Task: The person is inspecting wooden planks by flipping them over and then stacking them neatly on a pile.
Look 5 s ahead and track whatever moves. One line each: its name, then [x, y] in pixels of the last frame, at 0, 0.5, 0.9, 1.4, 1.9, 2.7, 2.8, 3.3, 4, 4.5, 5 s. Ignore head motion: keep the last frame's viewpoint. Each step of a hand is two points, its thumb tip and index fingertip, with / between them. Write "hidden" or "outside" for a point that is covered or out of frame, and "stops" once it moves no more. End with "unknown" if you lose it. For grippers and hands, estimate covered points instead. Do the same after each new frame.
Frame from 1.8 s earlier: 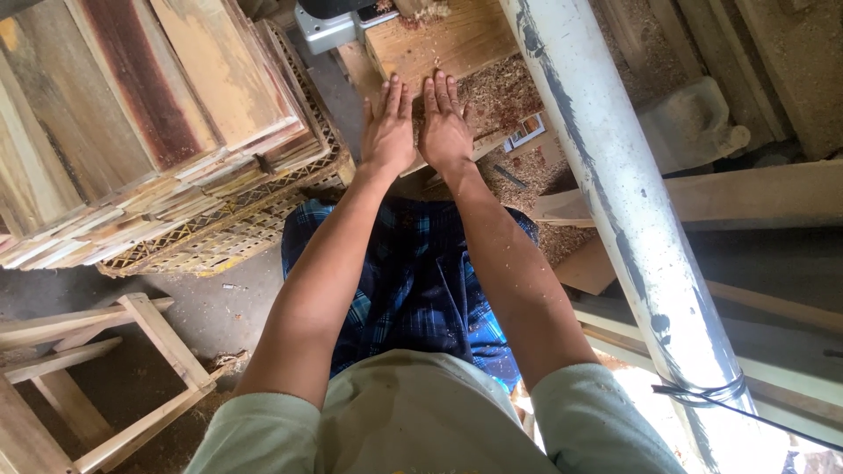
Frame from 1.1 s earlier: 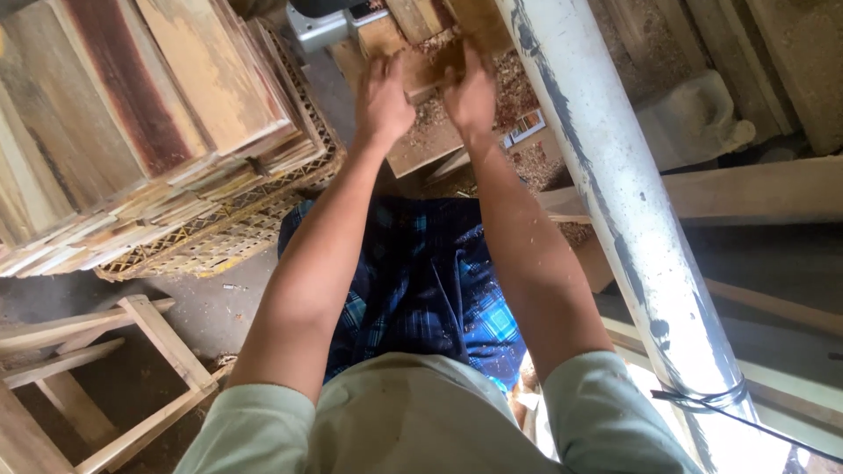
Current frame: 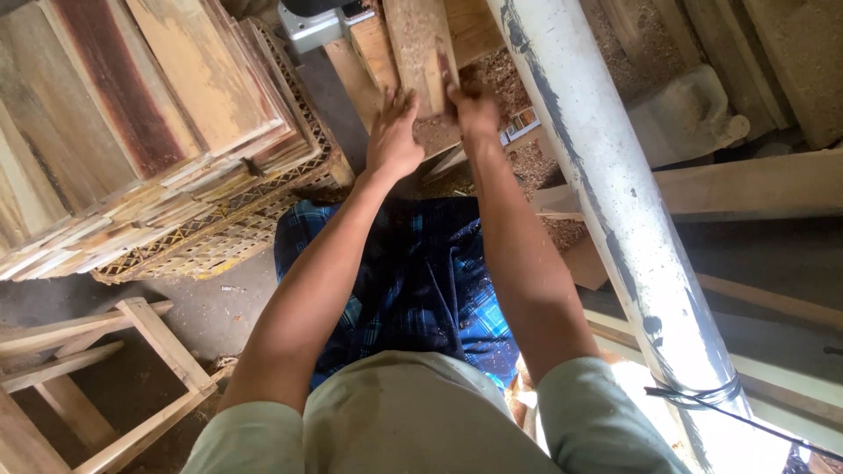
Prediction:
pale wooden plank with short red streak: [419, 47] [413, 95] [405, 108] [397, 126] [392, 139] [395, 148] [388, 152] [388, 126] [308, 100] [202, 92] [202, 85]
left hand: [408, 139]/[415, 87] [387, 160]/[372, 145] [376, 187]/[373, 166] [358, 199]/[357, 168] [350, 205]/[339, 184] [348, 212]/[336, 190] [350, 210]/[340, 187] [346, 206]/[333, 180] [321, 184]/[304, 155] [243, 168]/[221, 149] [225, 153]/[214, 155]
right hand: [449, 84]/[454, 83] [423, 166]/[423, 153] [367, 211]/[374, 168] [420, 97]/[447, 47] [385, 107]/[380, 63] [443, 73]/[468, 41] [402, 96]/[403, 74] [457, 82]/[475, 54] [355, 175]/[359, 139] [271, 158]/[281, 115] [259, 160]/[264, 101]

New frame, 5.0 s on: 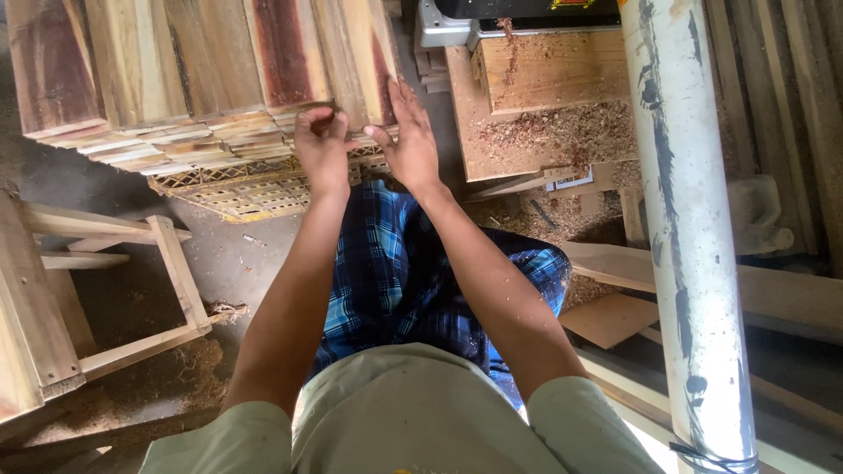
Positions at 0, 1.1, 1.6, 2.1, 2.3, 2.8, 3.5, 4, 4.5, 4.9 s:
left hand: [341, 113]/[331, 111] [352, 94]/[334, 58] [351, 95]/[335, 58] [351, 95]/[338, 64] [350, 97]/[338, 62] [351, 98]/[337, 63] [357, 99]/[339, 64] [454, 113]/[443, 76] [478, 136]/[511, 96] [470, 138]/[505, 101]
right hand: [365, 129]/[393, 80] [361, 97]/[388, 46] [369, 95]/[369, 46] [362, 102]/[371, 57] [362, 101]/[371, 56] [363, 103]/[373, 55] [407, 126]/[377, 66] [454, 118]/[470, 76] [522, 154]/[537, 100] [559, 93]/[593, 80]

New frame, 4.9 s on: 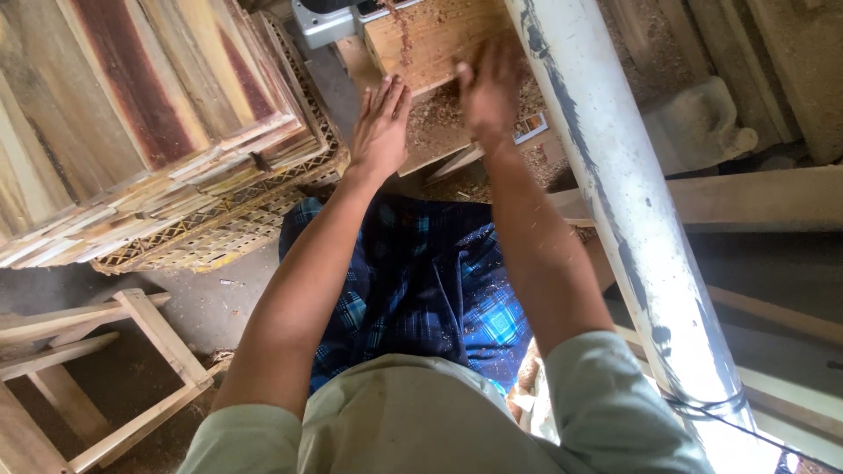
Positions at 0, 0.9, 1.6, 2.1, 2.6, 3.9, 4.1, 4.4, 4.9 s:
left hand: [386, 131]/[407, 83] [339, 127]/[352, 79] [339, 95]/[361, 43] [344, 100]/[362, 50] [375, 115]/[394, 64] [392, 117]/[400, 73] [390, 117]/[400, 74] [386, 117]/[401, 74] [384, 120]/[399, 75]
right hand: [458, 59]/[493, 34] [422, 32]/[438, 29] [380, 85]/[365, 63] [405, 102]/[400, 66] [450, 121]/[419, 62] [437, 123]/[419, 67] stops

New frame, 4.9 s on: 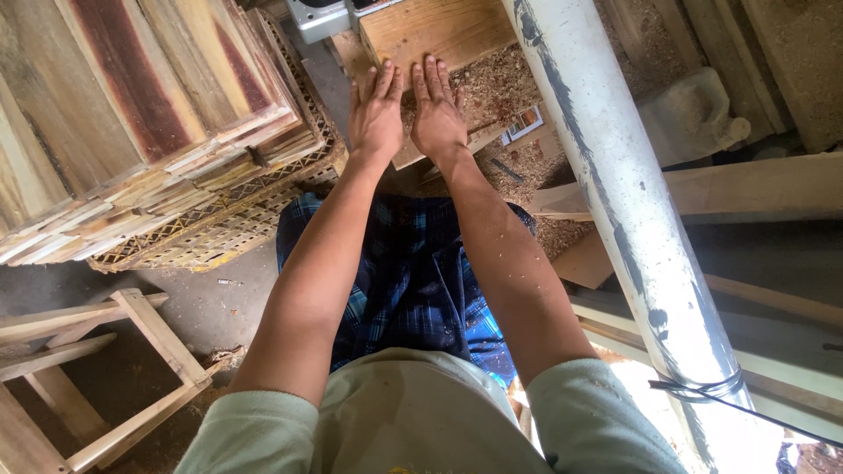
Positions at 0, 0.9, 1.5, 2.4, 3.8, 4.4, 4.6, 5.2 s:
dark brown plank with yellow edges: hidden [394, 10] [394, 10] [406, 34] [409, 117] [402, 114] [400, 82] [400, 99]
left hand: [383, 113]/[398, 67] [384, 116]/[396, 70] [387, 87]/[372, 29] [424, 127]/[408, 81] [360, 183]/[368, 158] [362, 194]/[372, 166] [361, 183]/[366, 156] [367, 188]/[371, 154]
right hand: [433, 115]/[417, 60] [436, 117]/[416, 61] [438, 51]/[456, 17] [456, 66]/[454, 67] [470, 102]/[489, 48] [464, 32]/outside [374, 161]/[375, 125] [444, 55]/[441, 44]

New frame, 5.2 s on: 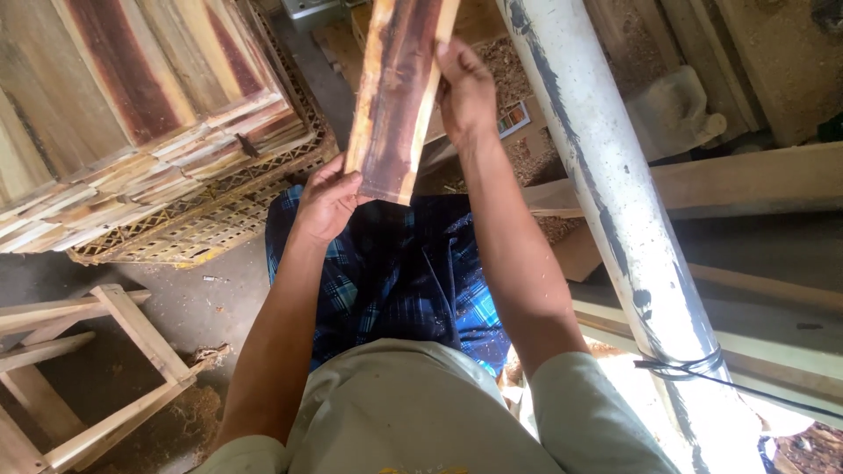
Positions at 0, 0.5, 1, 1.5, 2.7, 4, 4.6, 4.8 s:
dark brown plank with yellow edges: [399, 87] [401, 89] [410, 89] [413, 80] [402, 76] outside outside outside
left hand: [364, 178]/[367, 145] [360, 181]/[366, 146] [374, 179]/[377, 148] [349, 125]/[352, 128] [386, 153]/[379, 133] outside outside outside
right hand: [440, 48]/[437, 38] [454, 84]/[447, 87] [473, 82]/[449, 82] [427, 109]/[425, 103] [417, 124]/[418, 102] [6, 234]/outside outside outside

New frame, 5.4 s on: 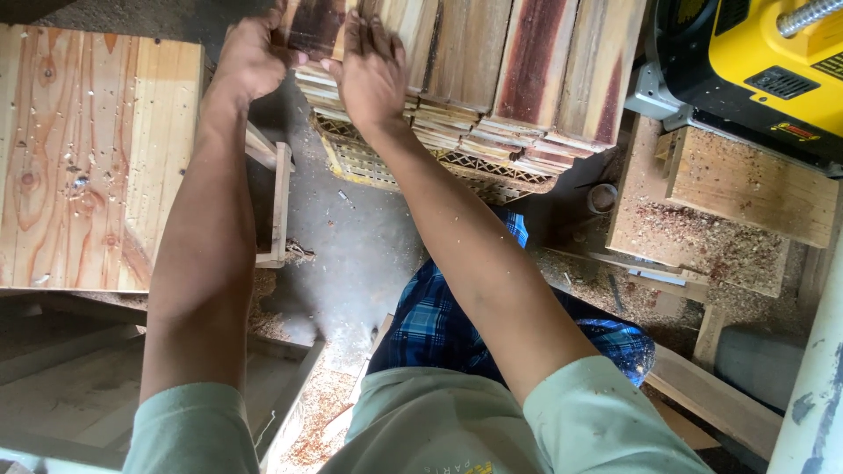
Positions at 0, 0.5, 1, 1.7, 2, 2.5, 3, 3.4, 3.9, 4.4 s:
dark brown plank with yellow edges: [317, 22] [317, 23] [320, 22] [350, 14] [350, 14] [350, 14] hidden hidden hidden hidden
light yellowish wooden plank: hidden [724, 145] [724, 145] [724, 145] [724, 145] [705, 159] [696, 171] [684, 188] [685, 206] [680, 206]
left hand: [301, 66]/[305, 35] [293, 63]/[307, 43] [295, 52]/[307, 25] [563, 148]/[568, 107] [672, 198]/[686, 156] [657, 222]/[707, 185] [646, 217]/[664, 199] [635, 229]/[636, 215] [618, 243]/[629, 222] [603, 250]/[616, 227]
right hand: [322, 62]/[355, 14] [341, 53]/[356, 11] [367, 90]/[357, 30] [574, 194]/[612, 160] [710, 221]/[751, 199] [695, 214]/[751, 194] [689, 233]/[680, 220] [666, 257]/[657, 251] [643, 270]/[687, 237] [630, 254]/[677, 218]

